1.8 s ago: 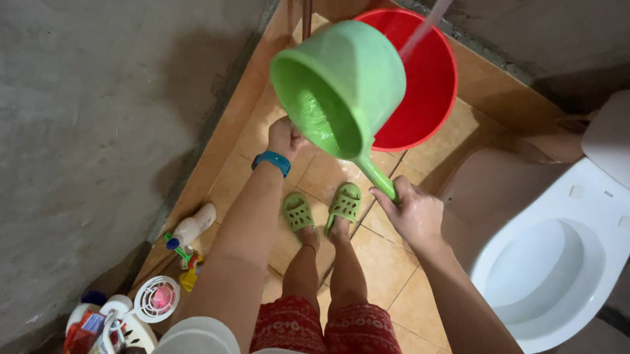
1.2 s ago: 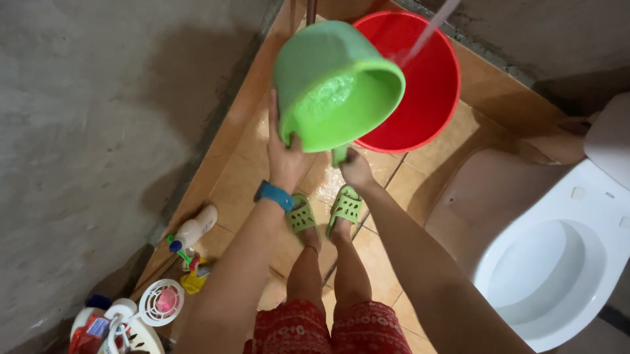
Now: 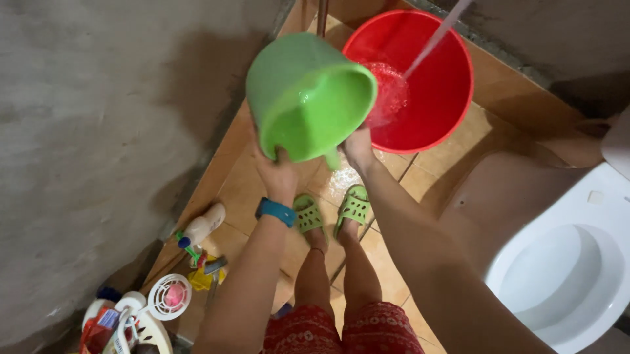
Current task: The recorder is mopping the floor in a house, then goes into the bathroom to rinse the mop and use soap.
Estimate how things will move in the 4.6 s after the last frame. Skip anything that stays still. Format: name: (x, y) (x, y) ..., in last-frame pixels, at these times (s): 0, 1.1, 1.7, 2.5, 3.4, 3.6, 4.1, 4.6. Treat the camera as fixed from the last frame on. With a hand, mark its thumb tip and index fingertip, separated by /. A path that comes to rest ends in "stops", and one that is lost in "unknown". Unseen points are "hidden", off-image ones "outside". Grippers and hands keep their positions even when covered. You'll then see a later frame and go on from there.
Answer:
green plastic water dipper: (309, 96) (383, 117) (373, 125) (385, 94) (388, 113) (377, 113) (329, 102) (294, 108)
red plastic bucket: (408, 82) (386, 91) (385, 119) (429, 75) (431, 101) stops
left hand: (284, 148)/(257, 120) (337, 163)/(333, 163) (327, 190)/(323, 183) (362, 151)/(356, 144) (331, 123)/(334, 128) (319, 119)/(335, 118) (299, 147)/(276, 99) (274, 147)/(269, 134)
right hand: (341, 121)/(335, 120) (380, 136)/(377, 141) (388, 120)/(381, 123) (377, 115)/(381, 119) (402, 206)/(410, 198) (380, 208)/(383, 200) (349, 137)/(339, 136) (336, 156)/(332, 156)

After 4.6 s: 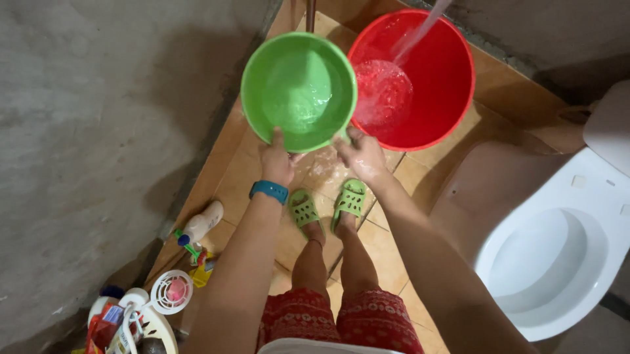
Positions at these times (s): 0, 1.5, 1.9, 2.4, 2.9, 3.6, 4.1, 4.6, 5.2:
green plastic water dipper: (299, 93) (332, 94) (315, 101) (370, 114) (398, 75) (393, 94) (398, 63) (304, 210) (246, 258)
left hand: (282, 131)/(276, 120) (307, 132)/(270, 100) (276, 132)/(299, 126) (311, 135)/(316, 135) (336, 140)/(337, 136) (361, 140)/(348, 129) (340, 160)/(338, 152) (272, 230)/(275, 226) (256, 288)/(255, 283)
right hand: (339, 135)/(335, 136) (365, 125)/(353, 125) (343, 172)/(354, 165) (373, 181)/(381, 178) (398, 114)/(393, 115) (363, 120)/(368, 113) (404, 125)/(403, 118) (360, 267)/(353, 242) (262, 277)/(268, 271)

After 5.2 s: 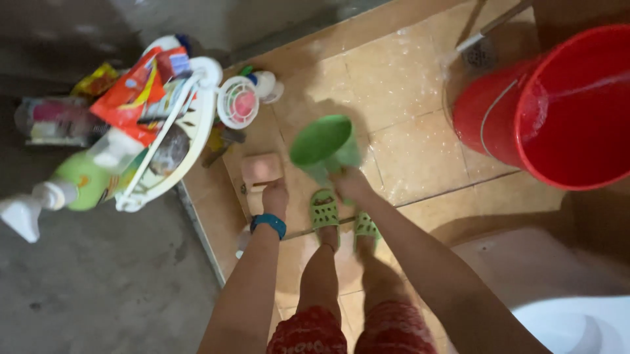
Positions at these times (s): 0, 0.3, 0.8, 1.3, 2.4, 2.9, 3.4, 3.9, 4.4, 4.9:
green plastic water dipper: (326, 148) (304, 170) (305, 162) (549, 69) (541, 127) (349, 236) (259, 292) (290, 279) (356, 224) (512, 186)
left hand: (282, 186)/(284, 181) (277, 207)/(281, 206) (284, 187)/(285, 185) (416, 126)/(420, 124) (371, 172)/(372, 170) (263, 281)/(266, 276) (246, 291)/(250, 288) (260, 260)/(264, 259) (343, 223)/(341, 221) (481, 176)/(485, 169)
right hand: (328, 174)/(330, 175) (308, 202)/(315, 202) (318, 147)/(318, 152) (545, 154)/(535, 153) (509, 200)/(516, 195) (359, 327)/(365, 311) (286, 290)/(283, 296) (298, 318)/(292, 326) (400, 238)/(382, 241) (570, 253)/(548, 260)

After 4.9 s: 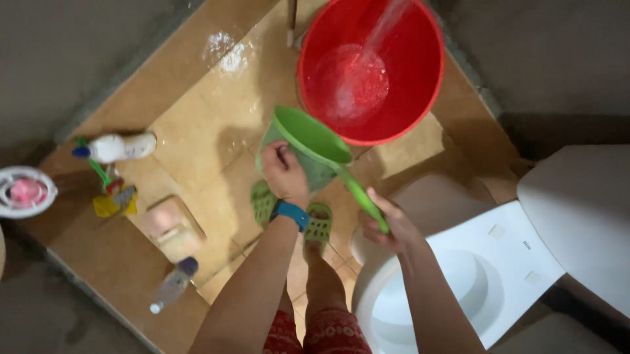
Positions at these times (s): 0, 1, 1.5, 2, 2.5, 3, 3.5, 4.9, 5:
green plastic water dipper: (307, 149) (375, 68) (456, 93) (447, 178) (423, 191) (441, 175) (394, 100) (287, 77) (255, 119)
red plastic bucket: (371, 69) (403, 87) (362, 61) (362, 61) (362, 61) (362, 61) (389, 84) (414, 72) (414, 72)
left hand: (287, 149)/(287, 143) (343, 91)/(344, 77) (369, 129)/(370, 126) (387, 170)/(390, 168) (368, 166)/(368, 164) (364, 163)/(364, 164) (321, 104)/(323, 102) (255, 166)/(259, 165) (244, 191)/(247, 188)
right hand: (377, 189)/(363, 202) (357, 90)/(357, 87) (423, 174)/(419, 168) (455, 202)/(446, 202) (400, 188)/(396, 184) (394, 193)/(397, 190) (370, 140)/(377, 135) (319, 159)/(327, 138) (296, 186)/(303, 159)

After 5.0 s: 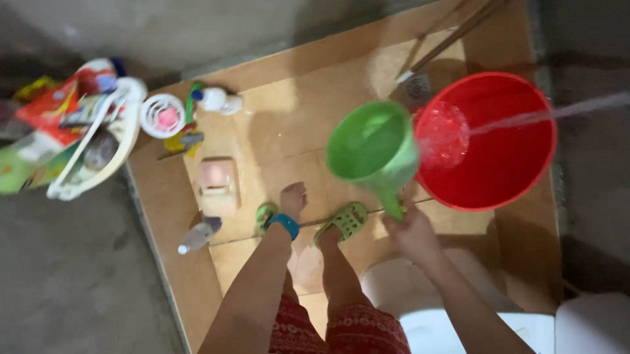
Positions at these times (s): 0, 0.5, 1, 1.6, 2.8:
green plastic water dipper: (373, 148) (223, 180) (221, 131) (261, 130) (238, 141)
white bottle with blue cap: (218, 100) (218, 100) (215, 104) (212, 108) (182, 149)
left hand: (301, 184)/(304, 183) (229, 212)/(230, 204) (225, 145)/(215, 137) (220, 110)/(213, 101) (213, 155)/(211, 151)
right hand: (384, 215)/(393, 195) (237, 205)/(243, 203) (212, 181)/(221, 170) (259, 165)/(265, 157) (247, 170)/(247, 171)

